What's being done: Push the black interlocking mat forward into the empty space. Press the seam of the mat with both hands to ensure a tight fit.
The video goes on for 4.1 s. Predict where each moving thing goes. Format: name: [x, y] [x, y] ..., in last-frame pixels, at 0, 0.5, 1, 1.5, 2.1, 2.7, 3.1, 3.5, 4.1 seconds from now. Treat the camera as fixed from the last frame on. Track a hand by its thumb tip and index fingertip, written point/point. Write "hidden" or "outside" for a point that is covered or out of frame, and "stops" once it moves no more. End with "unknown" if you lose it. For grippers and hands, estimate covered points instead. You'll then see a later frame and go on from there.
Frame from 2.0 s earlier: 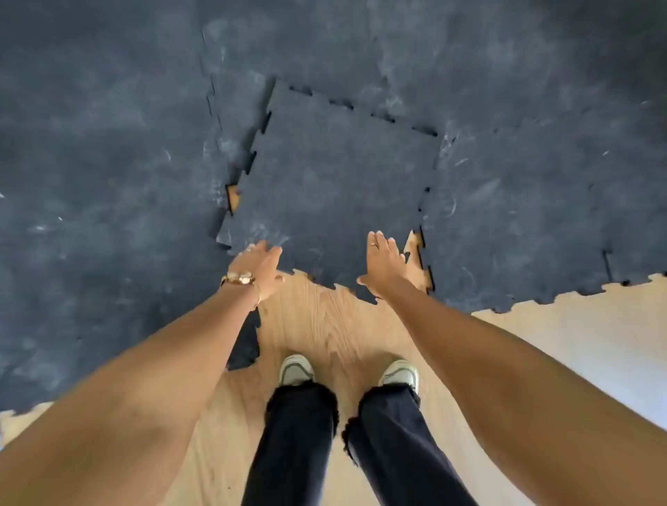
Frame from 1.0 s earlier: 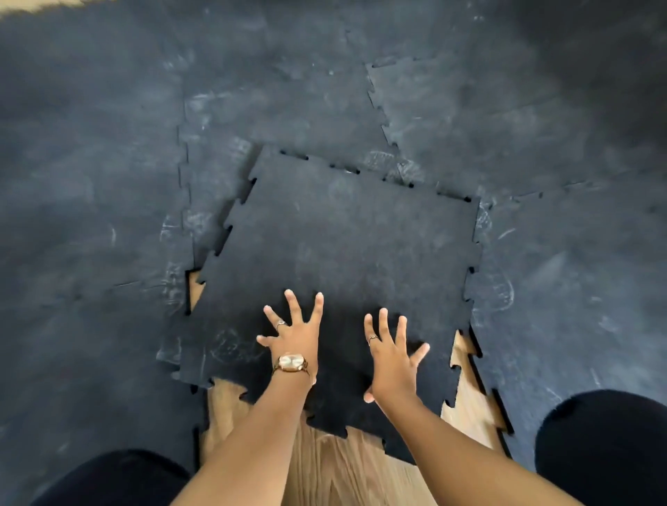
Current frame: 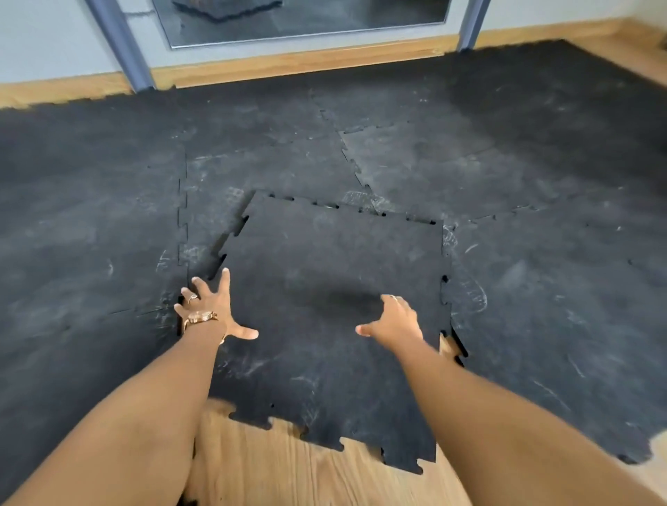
black interlocking mat tile: [328, 310] [331, 309] [326, 353] [321, 390] [321, 402] [316, 401] [312, 396] [311, 396] [317, 395]
left hand: [259, 337]/[221, 268] [261, 340]/[213, 274] [267, 419]/[192, 357] [277, 478]/[182, 428] [281, 499]/[178, 447] [262, 505]/[178, 450] [330, 431]/[299, 359] [379, 412]/[385, 316] [376, 426]/[385, 327]
right hand: [354, 328]/[384, 294] [380, 369]/[450, 346] [427, 345]/[470, 350] [439, 361]/[468, 364] [448, 377]/[474, 373] [439, 386]/[466, 386] [410, 383]/[494, 400] [401, 406]/[493, 394] [418, 435]/[501, 403]

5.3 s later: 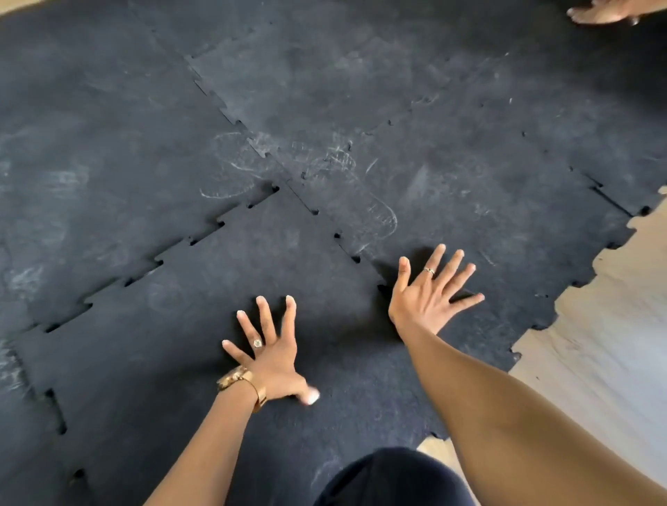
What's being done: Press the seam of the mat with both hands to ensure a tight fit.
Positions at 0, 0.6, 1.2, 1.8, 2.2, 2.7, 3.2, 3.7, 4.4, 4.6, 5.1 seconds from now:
black interlocking mat tile: [229, 381] [230, 362] [230, 366] [236, 352] [235, 355] [240, 356] [232, 335] [232, 347] [233, 336] [241, 335] [218, 326]
left hand: [323, 394]/[290, 301] [285, 259]/[243, 247] [284, 258]/[242, 245] [283, 259]/[243, 246] [282, 260]/[241, 247] [193, 137]/[165, 123] [240, 175]/[213, 162] [183, 201]/[147, 189] [79, 217]/[53, 206] [100, 239]/[64, 233] [21, 249]/outside
right hand: [406, 261]/[444, 251] [414, 226]/[450, 227] [363, 205]/[403, 190] [311, 185]/[334, 156] [267, 156]/[283, 136] [266, 158]/[282, 138] [287, 186]/[315, 170] [294, 193]/[321, 173] [212, 198]/[249, 186] [206, 209]/[244, 190] [174, 260]/[213, 239]

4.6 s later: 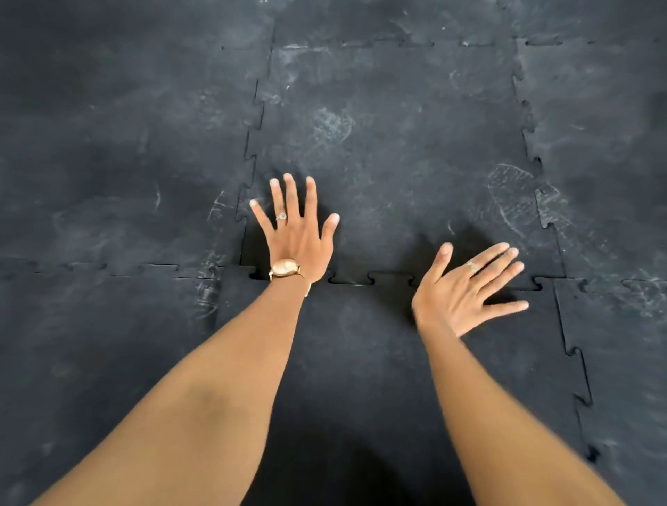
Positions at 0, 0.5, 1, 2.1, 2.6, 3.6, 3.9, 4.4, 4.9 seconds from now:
black interlocking mat tile: [401, 419] [396, 413] [397, 425] [387, 441] [390, 455] [377, 486] [388, 495] outside outside
left hand: [332, 214]/[305, 183] [282, 202]/[255, 165] [269, 212]/[240, 170] [234, 330]/[193, 301] [232, 320]/[197, 296] [226, 424]/[178, 378] [234, 435]/[200, 383] [223, 426]/[199, 383] [209, 484]/[176, 432]
right hand: [449, 252]/[501, 255] [382, 281]/[430, 284] [382, 276]/[429, 281] [379, 286]/[427, 286] [339, 336]/[391, 324] [342, 339]/[393, 326] [329, 365]/[377, 339] [298, 490]/[345, 453] [300, 487]/[345, 452]

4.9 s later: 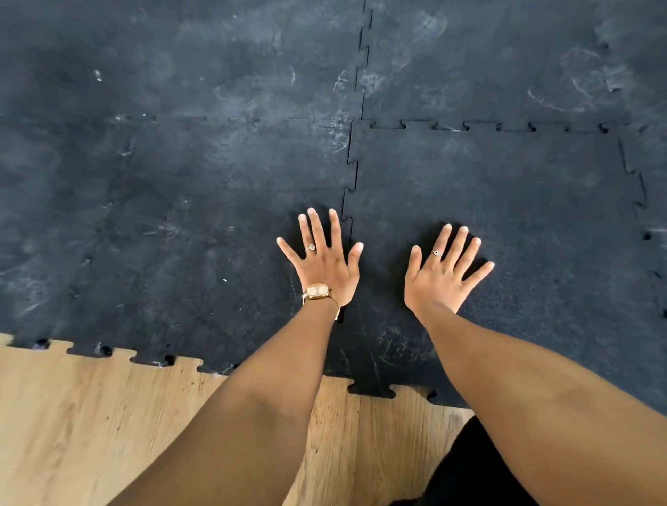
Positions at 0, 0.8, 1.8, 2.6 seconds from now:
black interlocking mat tile: [498, 259] [505, 263] [494, 247] [489, 244]
left hand: [355, 243]/[327, 214] [390, 303]/[370, 261] [386, 295]/[366, 258] [390, 313]/[370, 271]
right hand: [420, 250]/[453, 231] [410, 258]/[444, 231] [406, 259]/[448, 226] [470, 379]/[477, 337]

